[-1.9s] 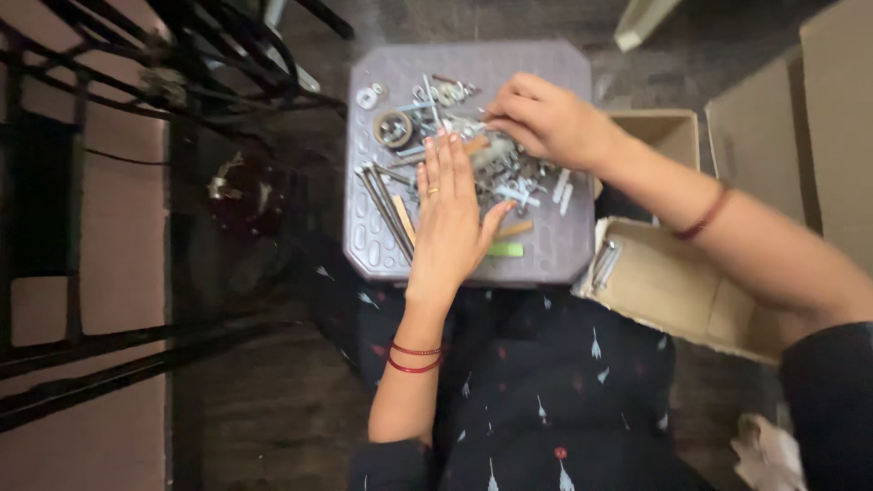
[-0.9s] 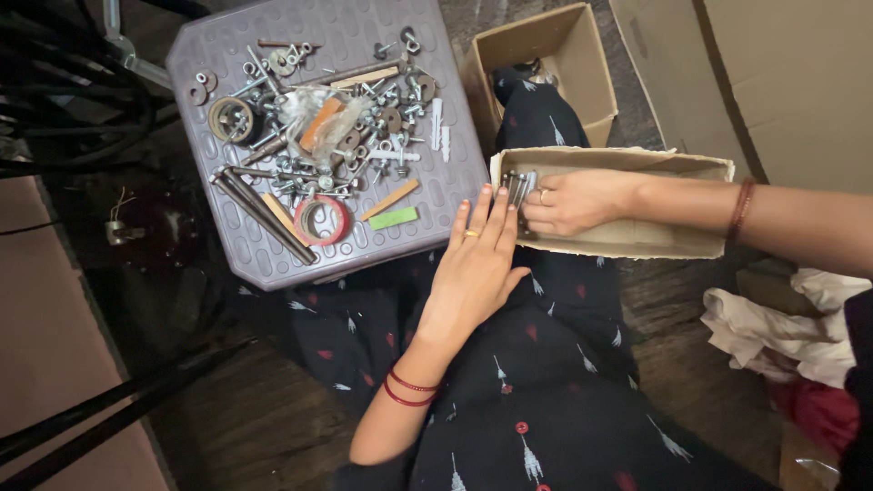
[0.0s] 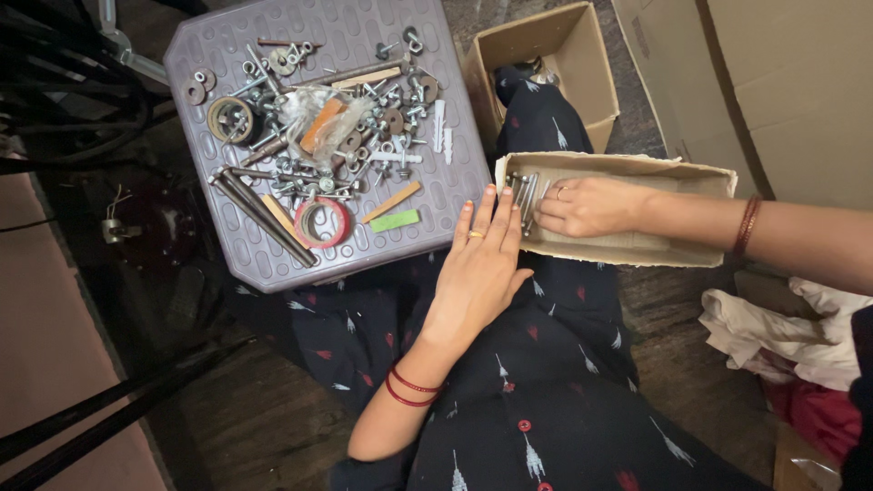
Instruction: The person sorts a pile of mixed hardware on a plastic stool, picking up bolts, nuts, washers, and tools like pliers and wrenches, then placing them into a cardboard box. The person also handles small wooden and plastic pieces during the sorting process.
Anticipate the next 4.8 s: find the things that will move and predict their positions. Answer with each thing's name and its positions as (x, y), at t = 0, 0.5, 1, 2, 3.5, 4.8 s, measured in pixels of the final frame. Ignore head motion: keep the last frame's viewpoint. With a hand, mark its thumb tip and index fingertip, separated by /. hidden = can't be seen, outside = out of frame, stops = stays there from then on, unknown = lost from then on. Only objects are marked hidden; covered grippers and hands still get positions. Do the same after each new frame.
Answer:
long silver bolt: (262, 70) (262, 70) (262, 70) (262, 70) (262, 70) (288, 57)
left hand: (528, 274)/(514, 208) (527, 273)/(512, 205) (528, 273)/(514, 207) (417, 217)/(341, 144) (322, 144)/(307, 125) (392, 178)/(318, 136)
right hand: (560, 222)/(539, 211) (554, 224)/(537, 213) (553, 229)/(537, 219) (372, 154)/(354, 134) (353, 103)/(344, 95) (304, 67)/(312, 76)

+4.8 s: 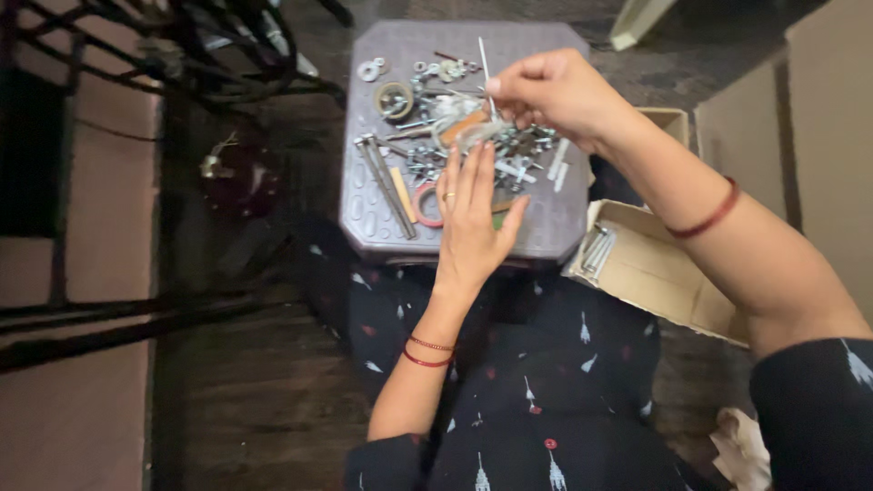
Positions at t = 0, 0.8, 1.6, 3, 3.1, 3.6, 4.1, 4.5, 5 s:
long silver bolt: (487, 78) (631, 284) (622, 277) (619, 278) (624, 277) hidden hidden hidden hidden
short silver bolt: hidden (493, 182) (493, 182) (493, 182) (493, 182) (493, 182) (493, 182) (479, 170) (529, 198)
left hand: (524, 201)/(485, 145) (639, 319)/(649, 237) (609, 295)/(636, 248) (600, 306)/(624, 267) (601, 307)/(625, 267) (591, 316)/(591, 240) (497, 275)/(441, 210) (492, 275)/(437, 210) (500, 262)/(471, 205)
right hand: (496, 89)/(494, 98) (630, 290)/(630, 293) (630, 282)/(626, 287) (625, 281)/(625, 291) (627, 279)/(629, 290) (610, 240)/(611, 232) (514, 212)/(505, 187) (481, 204)/(475, 183) (543, 203)/(536, 187)

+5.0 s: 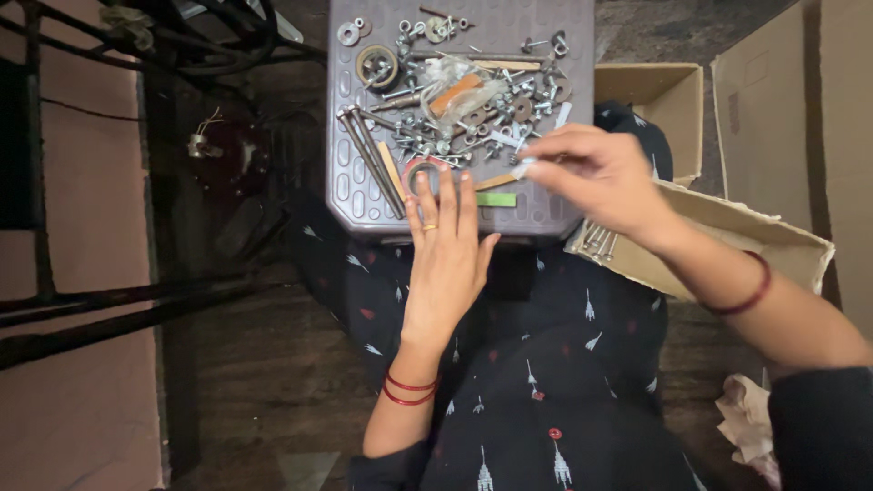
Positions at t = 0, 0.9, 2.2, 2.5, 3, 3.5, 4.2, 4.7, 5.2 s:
short silver bolt: (524, 166) (640, 257) hidden hidden hidden hidden (628, 245) stops
thin metal nail: hidden hidden hidden hidden (464, 156) (480, 158) (654, 207) (634, 252) (636, 233)
red tape roll: (427, 177) (427, 177) (427, 177) (431, 173) (436, 173) (438, 190) (449, 190) stops
left hand: (494, 236)/(461, 175) (621, 296)/(625, 242) (535, 219)/(531, 178) (453, 185)/(421, 144) (449, 192)/(420, 145) (444, 201)/(385, 155) (609, 274)/(614, 220) (611, 281)/(614, 252) (609, 278)/(615, 249)
right hand: (537, 171)/(530, 153) (649, 242)/(645, 240) (601, 208)/(600, 195) (497, 180)/(495, 163) (468, 171)/(468, 153) (497, 163)/(494, 149) (672, 185)/(669, 177) (651, 235)/(645, 241) (641, 240)/(641, 223)

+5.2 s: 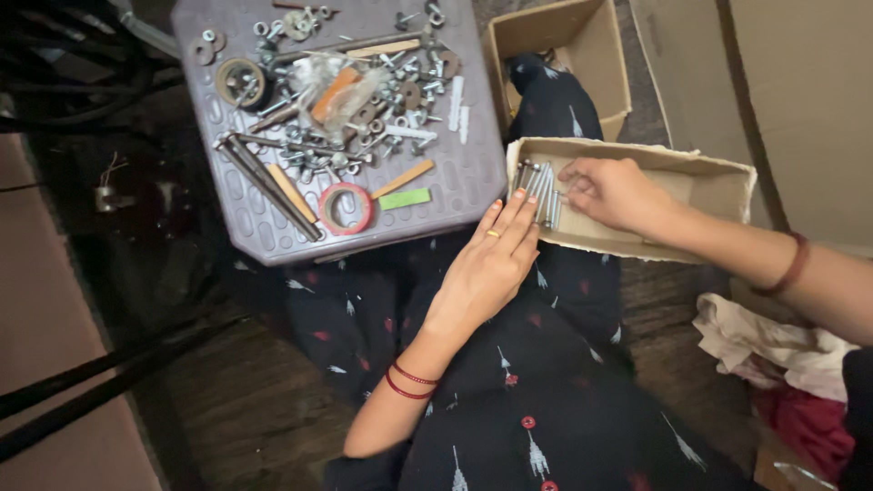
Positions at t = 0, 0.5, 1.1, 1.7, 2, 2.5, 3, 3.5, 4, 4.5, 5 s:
green plastic piece: (404, 199) (404, 199) (421, 195) (409, 192) (379, 195) (284, 227) (288, 235) (344, 226) (494, 202) (623, 191) (640, 193)
brown wooden stick: (402, 179) (402, 179) (436, 166) (416, 179) (381, 198) (292, 230) (297, 226) (348, 207) (505, 170) (663, 190) (655, 190)
light orange wooden stick: (292, 194) (292, 194) (292, 194) (292, 194) (292, 194) (292, 194) (280, 189) (351, 214) (530, 190) (677, 190) (699, 186)
left hand: (536, 253)/(535, 222) (364, 204)/(341, 188) (407, 223)/(386, 197) (393, 203)/(392, 177) (374, 217)/(376, 191) (275, 245)/(276, 220) (280, 245)/(268, 224) (340, 238)/(325, 211) (522, 208)/(516, 183) (652, 193)/(646, 180) (656, 200)/(643, 192)
right hand: (566, 199)/(564, 180) (461, 191)/(452, 175) (452, 177)/(445, 157) (435, 217)/(423, 194) (387, 242)/(385, 212) (279, 187)/(291, 177) (278, 205)/(286, 192) (338, 206)/(326, 189) (533, 187)/(519, 169) (682, 181)/(678, 177) (699, 190)/(717, 194)

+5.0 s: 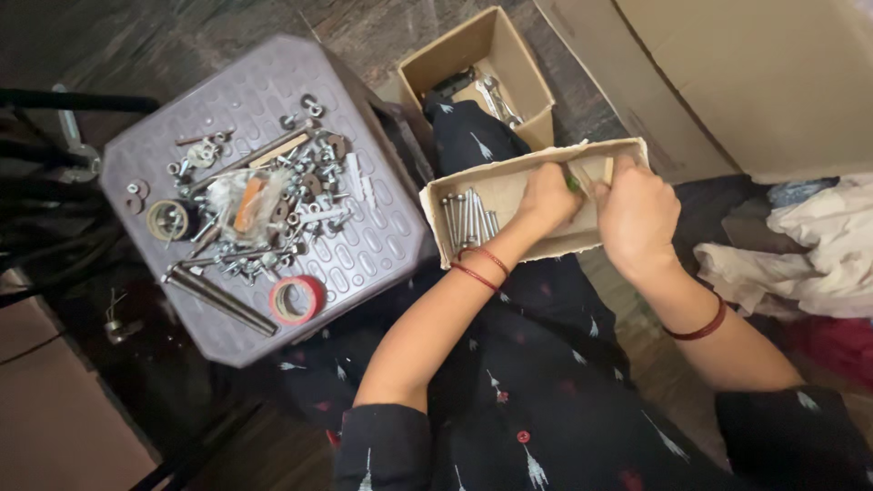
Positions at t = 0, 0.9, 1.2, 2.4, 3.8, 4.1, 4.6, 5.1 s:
green plastic piece: (573, 184) (590, 195) (593, 193) (594, 205) hidden hidden hidden hidden
brown wooden stick: (584, 177) (604, 198) (603, 197) hidden hidden hidden hidden hidden
light orange wooden stick: (608, 172) (623, 195) stops
pale wooden stick: (278, 150) (278, 150) (278, 150) (278, 150) (263, 157) (260, 152) (253, 152) (246, 154)
left hand: (579, 193)/(567, 188) (600, 208)/(595, 186) (604, 205)/(598, 179) (581, 212)/(595, 177) (443, 254)/(428, 257) (428, 266)/(424, 270) (412, 257)/(400, 273) (267, 263)/(260, 265)
right hand: (598, 183)/(617, 181) (634, 190)/(628, 172) (641, 184)/(640, 169) (622, 209)/(607, 196) (272, 164)/(260, 156) (267, 161)/(260, 150) (256, 157)/(258, 148) (254, 163)/(246, 152)

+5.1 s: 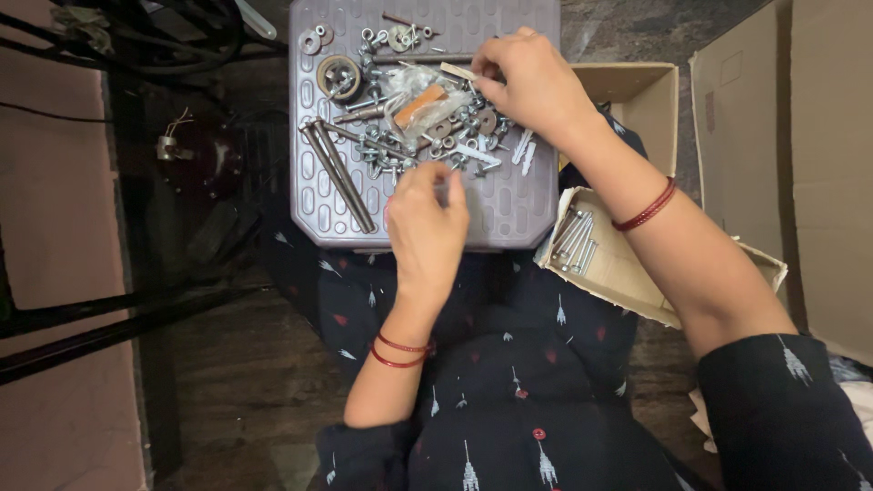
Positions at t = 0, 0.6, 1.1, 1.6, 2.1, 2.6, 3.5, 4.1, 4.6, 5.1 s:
green plastic piece: hidden hidden (741, 295) (721, 293) (722, 294) (726, 289) (713, 286) stops
pale wooden stick: (462, 72) (575, 214) (763, 294) (765, 297) (777, 305) (764, 304) (737, 297) stops
white wall plug: (479, 155) (479, 155) (479, 155) (479, 155) (479, 155) (479, 155) (479, 155) (504, 166) (498, 164) (496, 149)
left hand: (455, 176)/(445, 173) (563, 206)/(563, 176) (697, 281)/(701, 265) (711, 294)/(724, 272) (708, 295)/(746, 273) (723, 305)/(748, 273) (708, 298)/(715, 261) (511, 182)/(519, 158) (495, 167)/(494, 161) (493, 167)/(490, 153)
right hand: (482, 84)/(481, 71) (586, 227)/(573, 207) (751, 311)/(761, 309) (769, 309)/(778, 317) (814, 312)/(815, 306) (804, 306)/(804, 286) (800, 296)/(808, 284) (611, 233)/(615, 210) (549, 155)/(564, 122) (533, 158)/(544, 138)

